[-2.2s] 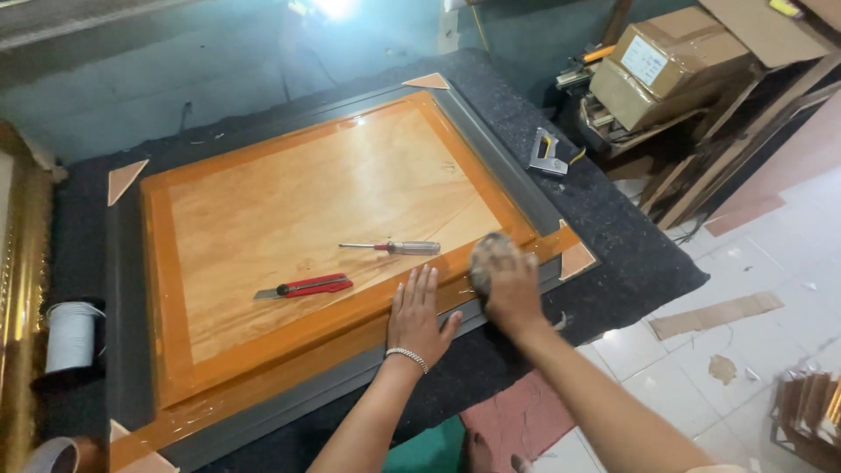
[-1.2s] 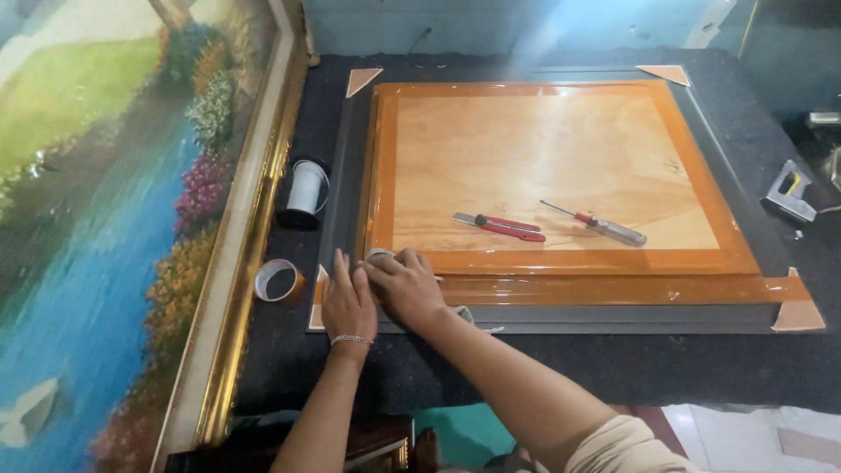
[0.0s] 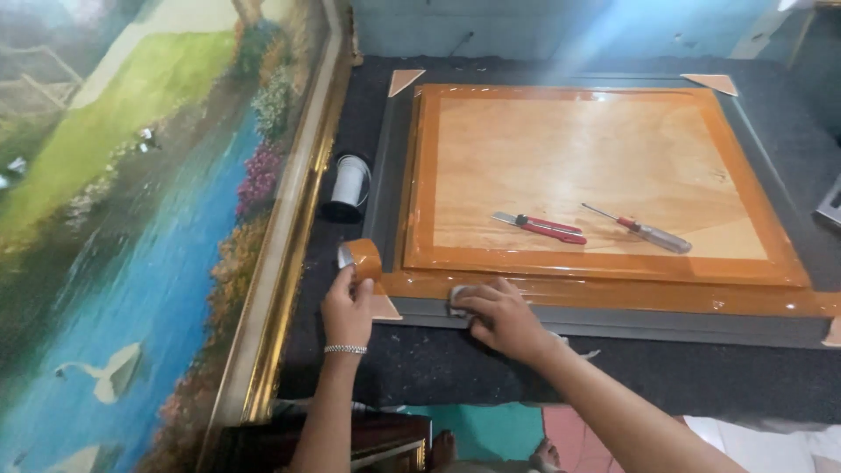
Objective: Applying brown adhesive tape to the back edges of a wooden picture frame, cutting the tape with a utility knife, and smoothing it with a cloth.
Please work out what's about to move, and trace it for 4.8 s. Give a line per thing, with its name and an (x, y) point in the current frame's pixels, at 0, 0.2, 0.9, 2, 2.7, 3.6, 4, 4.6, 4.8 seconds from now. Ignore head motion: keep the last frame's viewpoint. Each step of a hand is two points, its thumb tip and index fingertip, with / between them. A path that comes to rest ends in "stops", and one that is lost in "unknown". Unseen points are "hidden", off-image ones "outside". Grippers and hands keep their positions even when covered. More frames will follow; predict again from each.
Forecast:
grey cloth rag: (463, 301) (576, 314) outside outside outside outside outside outside outside
roll of brown tape: (359, 259) (478, 262) (759, 272) (799, 291) (778, 302) hidden hidden hidden hidden
left hand: (372, 283)/(363, 265) (484, 286)/(478, 264) (757, 293)/(756, 280) (786, 309)/(800, 281) (807, 330)/(786, 299) (794, 331)/(779, 298) (777, 326)/(766, 296) stops
right hand: (475, 322)/(454, 307) (584, 324)/(572, 301) outside outside outside outside outside outside outside/(840, 310)

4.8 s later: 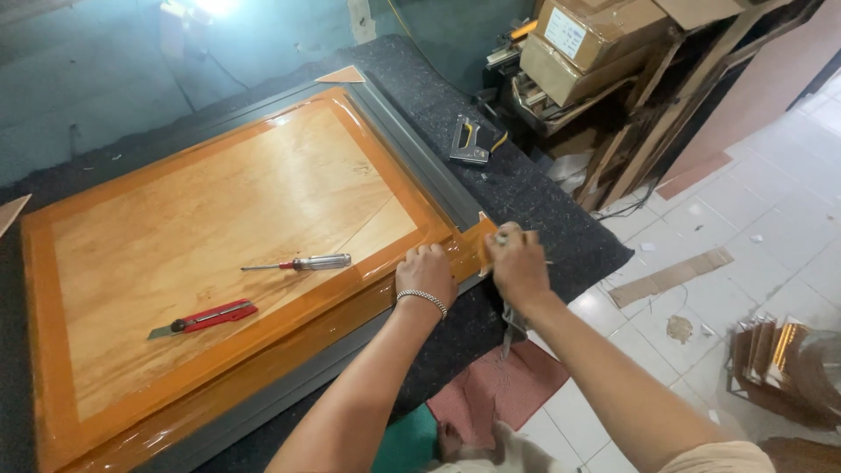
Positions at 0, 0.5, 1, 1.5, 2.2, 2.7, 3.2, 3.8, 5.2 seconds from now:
grey cloth rag: (510, 313) (466, 258) (460, 264) (410, 304) (477, 256) (428, 322) (278, 369) (269, 376) outside
roll of brown tape: hidden (406, 298) (165, 454) (221, 420) (226, 417) (205, 429) (182, 441) outside outside
left hand: (452, 281)/(435, 262) (402, 311)/(405, 272) (208, 444)/(188, 408) (249, 412)/(235, 385) (252, 417)/(230, 389) (246, 401)/(231, 388) (202, 441)/(204, 394) outside outside
right hand: (495, 249)/(485, 242) (479, 269)/(460, 252) (480, 270)/(463, 253) (432, 305)/(417, 283) (481, 268)/(478, 243) (431, 292)/(419, 271) (290, 389)/(279, 357) (295, 378)/(278, 357) (176, 472)/(135, 464)

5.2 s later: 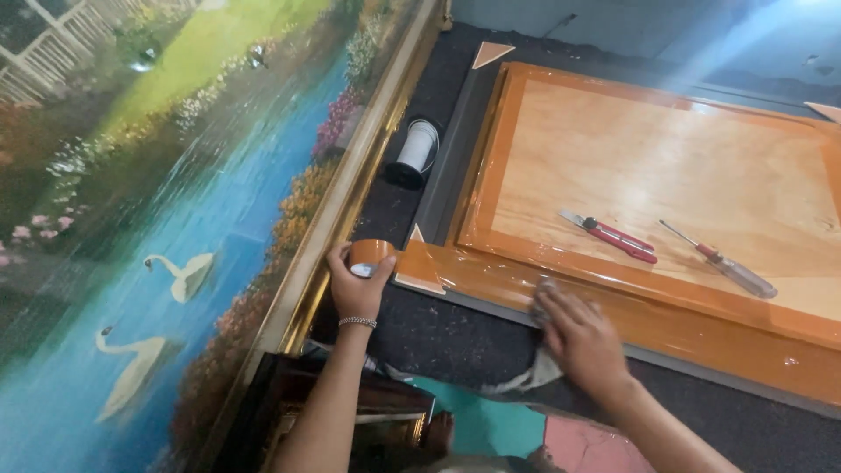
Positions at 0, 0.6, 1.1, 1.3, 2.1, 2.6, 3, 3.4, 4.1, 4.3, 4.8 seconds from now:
grey cloth rag: (543, 328) (400, 260) (425, 284) (553, 341) (827, 407) outside outside outside stops
red utility knife: (612, 236) (612, 236) (612, 236) (612, 236) (612, 236) (612, 236) (612, 236) (612, 236) (587, 229) (524, 237) (397, 283)
left hand: (397, 261)/(349, 245) (391, 252)/(352, 239) (392, 251)/(353, 236) (404, 257)/(355, 237) (710, 356)/(710, 319) (840, 379)/outside (789, 425)/outside (804, 416)/outside (482, 285)/(474, 266) (394, 279)/(372, 266) (389, 249)/(366, 227)
right hand: (545, 323)/(534, 294) (398, 282)/(391, 267) (427, 294)/(415, 270) (570, 318)/(563, 293) (840, 386)/(834, 358) (827, 393)/(833, 361) outside outside (608, 253)/(611, 249) (517, 263)/(515, 277) (387, 280)/(392, 291)

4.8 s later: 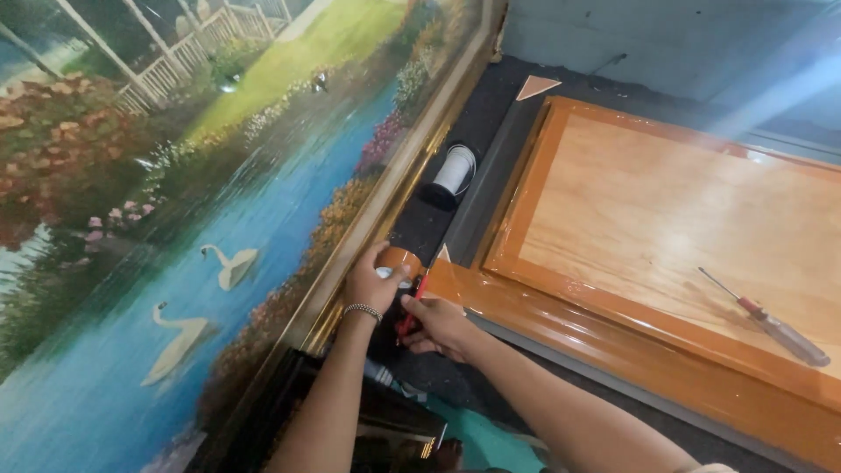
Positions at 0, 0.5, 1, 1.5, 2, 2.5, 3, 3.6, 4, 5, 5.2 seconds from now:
roll of brown tape: (397, 265) (398, 264) (401, 268) (438, 281) (745, 362) (818, 439) (813, 450) (818, 461) (812, 459) hidden hidden
red utility knife: (414, 300) (416, 300) (398, 338) (598, 259) (646, 264) stops
left hand: (409, 265)/(391, 242) (408, 266)/(389, 242) (407, 275)/(394, 251) (470, 311)/(444, 305) (780, 417)/(750, 394) outside outside outside outside outside/(839, 445) outside
right hand: (403, 295)/(408, 306) (402, 296)/(402, 311) (384, 339)/(380, 359) (600, 276)/(607, 278) (802, 377)/(797, 349) outside outside outside outside outside outside

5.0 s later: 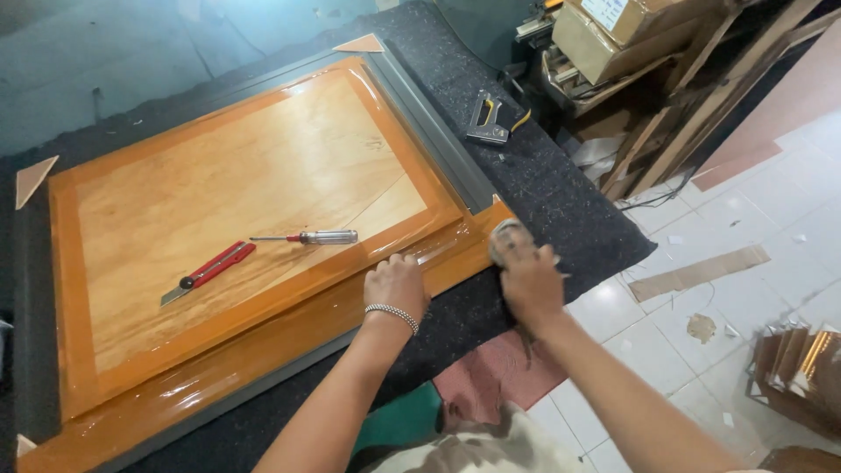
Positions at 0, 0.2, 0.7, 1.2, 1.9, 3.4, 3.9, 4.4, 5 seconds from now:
grey cloth rag: (507, 242) (445, 280) (529, 231) (527, 229) (526, 230) (548, 233) (502, 247) (480, 259) (493, 248)
roll of brown tape: hidden hidden (434, 256) (408, 289) hidden hidden hidden (356, 304) (193, 407)
left hand: (424, 296)/(408, 272) (427, 288)/(409, 271) (460, 256)/(433, 230) (418, 299)/(397, 276) (423, 298)/(409, 274) (415, 276)/(411, 274) (414, 276)/(410, 271) (345, 320)/(353, 281) (215, 417)/(200, 385)
right hand: (510, 271)/(494, 239) (451, 314)/(432, 289) (534, 261)/(517, 227) (531, 261)/(516, 229) (531, 261)/(514, 228) (538, 237)/(556, 199) (512, 265)/(496, 245) (459, 276)/(463, 262) (467, 272)/(472, 260)

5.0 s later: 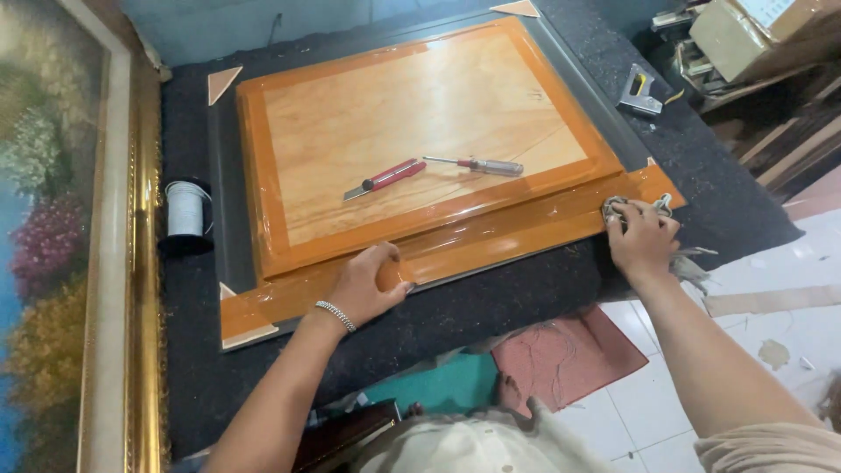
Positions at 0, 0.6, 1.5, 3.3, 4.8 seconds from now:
grey cloth rag: (620, 212) (621, 211) (621, 210) (572, 229) (226, 314)
roll of brown tape: (390, 275) (400, 271) (412, 267) (201, 344) (171, 352)
left hand: (407, 287)/(399, 257) (425, 279)/(419, 257) (406, 276)/(411, 249) (201, 327)/(193, 329) (178, 340)/(157, 352)
right hand: (613, 218)/(617, 210) (613, 219)/(616, 207) (616, 215)/(618, 210) (571, 236)/(573, 219) (227, 363)/(202, 345)

